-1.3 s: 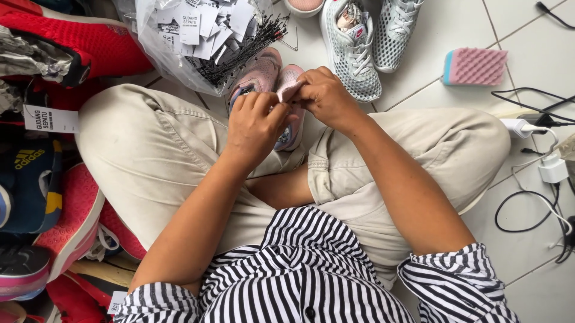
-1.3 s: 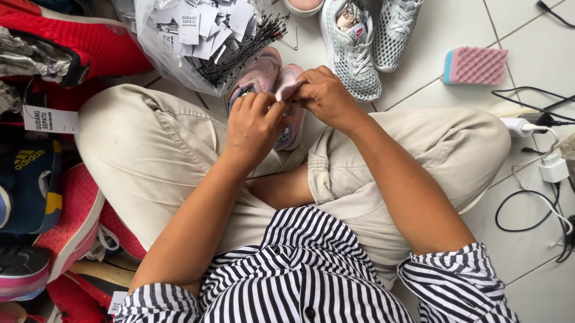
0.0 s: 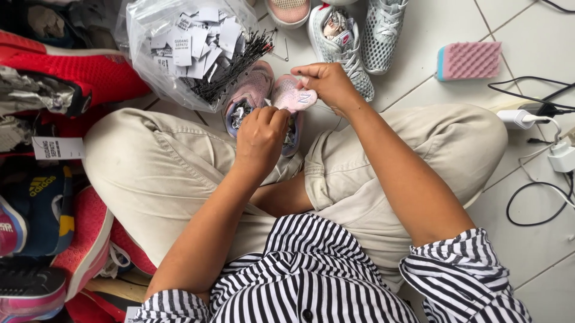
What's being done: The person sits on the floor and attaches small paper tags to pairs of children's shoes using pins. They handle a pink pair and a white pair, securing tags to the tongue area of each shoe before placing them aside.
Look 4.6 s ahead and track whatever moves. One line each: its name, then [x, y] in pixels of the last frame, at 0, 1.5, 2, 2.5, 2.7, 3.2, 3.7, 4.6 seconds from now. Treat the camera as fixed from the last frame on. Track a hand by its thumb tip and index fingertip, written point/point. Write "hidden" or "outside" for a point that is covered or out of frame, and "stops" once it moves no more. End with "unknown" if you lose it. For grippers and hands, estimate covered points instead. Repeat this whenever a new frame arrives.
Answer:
left hand: [286, 117]/[284, 117] [293, 112]/[281, 99] [293, 113]/[282, 104] [293, 115]/[285, 104] [295, 114]/[288, 106] [296, 118]/[286, 117] [294, 116]/[290, 119] [297, 113]/[292, 118]
right hand: [301, 80]/[293, 71] [295, 102]/[288, 104] [293, 105]/[289, 107] [292, 108]/[290, 110] [293, 109]/[291, 111] [296, 107]/[297, 108] [300, 103]/[297, 106] [294, 105]/[297, 109]

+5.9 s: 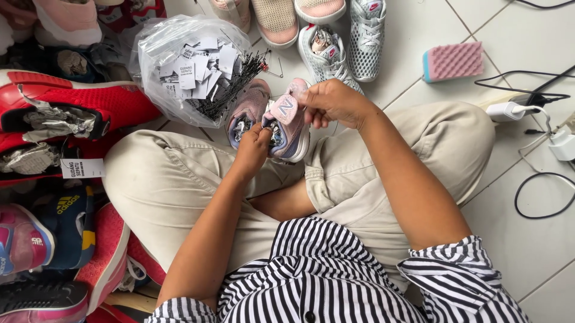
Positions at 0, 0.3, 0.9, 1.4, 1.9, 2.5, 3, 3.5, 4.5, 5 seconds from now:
pink New Balance child's sneaker: [288, 122] [286, 115] [286, 113] [284, 112] [278, 103] [282, 104] [282, 104] [288, 107] [309, 101] [47, 283]
pink New Balance child's sneaker: [247, 112] [247, 112] [247, 112] [247, 112] [247, 112] [247, 112] [247, 112] [247, 112] [262, 129] [124, 196]
small white paper tag: [302, 101] [302, 105] [308, 98] [300, 86] [295, 83] [298, 82] [299, 86] hidden hidden [112, 309]
left hand: [268, 132]/[272, 137] [262, 128]/[268, 135] [267, 128]/[269, 120] [267, 127]/[270, 121] [265, 125]/[262, 117] [266, 126]/[262, 111] [266, 129]/[263, 115] [285, 132]/[279, 119] [264, 140]/[257, 140] [100, 309]/[14, 299]
right hand: [298, 98]/[300, 109] [304, 104]/[306, 95] [317, 95]/[311, 91] [297, 92]/[320, 83] [293, 108]/[310, 103] [297, 104]/[300, 109] [296, 126]/[299, 113] [302, 131]/[308, 116] [331, 121]/[330, 114] [167, 230]/[155, 209]

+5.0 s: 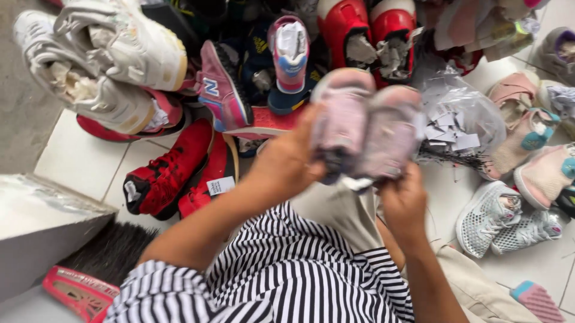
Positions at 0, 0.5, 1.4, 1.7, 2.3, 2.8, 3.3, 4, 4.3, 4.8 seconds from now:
pink New Balance child's sneaker: [341, 124] [226, 170] hidden hidden hidden hidden hidden hidden hidden hidden
pink New Balance child's sneaker: [390, 135] [201, 210] hidden hidden hidden hidden hidden hidden hidden hidden
white mesh Nike child's sneaker: [487, 218] [487, 218] [487, 218] [487, 218] [477, 207] [477, 205] [476, 195] [445, 188] [444, 189] [493, 209]
white mesh Nike child's sneaker: [527, 231] [527, 231] [527, 231] [527, 231] [527, 231] [518, 227] [483, 224] [442, 217] [444, 216] [484, 220]
small white paper tag: [357, 183] [226, 138] [227, 135] hidden hidden hidden hidden hidden hidden hidden
left hand: [320, 165]/[318, 105] [211, 196]/[194, 194] [284, 166]/[275, 148] [370, 204]/[370, 188] [481, 224]/[485, 199] [462, 216]/[478, 189] [459, 200]/[483, 179] [431, 234]/[460, 205] [436, 216]/[456, 209] [480, 232]/[498, 237]
right hand: [384, 179]/[391, 161] [259, 180]/[253, 169] [339, 170]/[339, 171] [477, 194]/[480, 187] [503, 216]/[502, 216] [525, 231]/[540, 232] [498, 237]/[498, 241] [477, 207]/[489, 196] [469, 216]/[481, 196] [525, 249]/[526, 236]

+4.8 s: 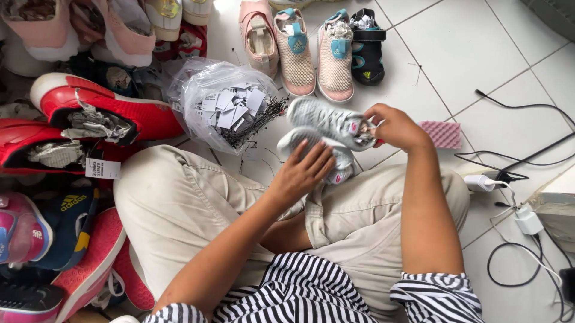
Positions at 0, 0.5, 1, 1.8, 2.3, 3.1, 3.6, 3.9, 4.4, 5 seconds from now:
white mesh Nike child's sneaker: [331, 122] [340, 118] [338, 126] [324, 132] [321, 132] stops
white mesh Nike child's sneaker: [316, 153] [311, 127] [304, 124] [278, 131] [243, 127] stops
clear plastic bag of tags and pins: [224, 105] [224, 105] [224, 105] [224, 105] [222, 99] [221, 104] [227, 112] [220, 115] [216, 117] [219, 113]
left hand: [321, 167]/[333, 158] [310, 141]/[324, 130] [299, 147]/[315, 129] [287, 160]/[288, 130] [246, 137]/[236, 99] [202, 114]/[204, 101] [224, 124]/[228, 110] [240, 128]/[243, 118] [215, 118]/[221, 117] [209, 108]/[215, 112]
right hand: [373, 131]/[365, 120] [362, 151]/[364, 142] [352, 146]/[355, 158] [341, 149]/[347, 140] [336, 148]/[345, 140] [246, 115]/[275, 99] [278, 141]/[280, 121] [271, 146]/[269, 127] [246, 132]/[251, 112] [237, 139]/[236, 129]

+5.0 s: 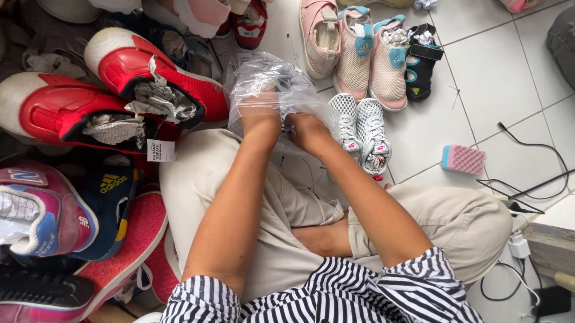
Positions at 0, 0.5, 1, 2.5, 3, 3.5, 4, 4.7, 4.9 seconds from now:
clear plastic bag of tags and pins: [277, 103] [283, 104] [280, 106] [309, 130] [309, 129] [305, 126] stops
left hand: [268, 97]/[269, 101] [291, 119]/[278, 105] [278, 101]/[273, 103] [316, 102]/[311, 116] [312, 116]/[304, 118] [300, 126]/[298, 125] [307, 145]/[306, 130] [303, 128]/[303, 121] [315, 134]/[306, 138]
right hand: [290, 134]/[288, 123] [290, 121]/[287, 108] [289, 136]/[287, 116] [322, 125]/[322, 132] [322, 133]/[322, 132] [320, 161]/[332, 136] [325, 148]/[323, 141] [329, 157]/[332, 165] [332, 156]/[334, 166]

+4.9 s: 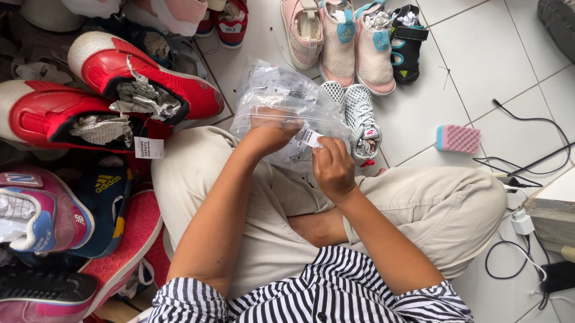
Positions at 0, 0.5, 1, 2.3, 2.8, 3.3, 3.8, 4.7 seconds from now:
left hand: [300, 124]/[292, 128] [302, 122]/[297, 123] [297, 117]/[291, 119] [295, 119]/[291, 124] [299, 133]/[295, 136] [264, 120]/[263, 123] [266, 119]/[271, 112] [273, 125]/[268, 122]
right hand: [315, 142]/[318, 153] [315, 138]/[318, 150] [307, 142]/[316, 146] [309, 137]/[307, 141] [323, 130]/[316, 137] [301, 122]/[300, 117] [296, 128]/[297, 128] [342, 136]/[340, 134]

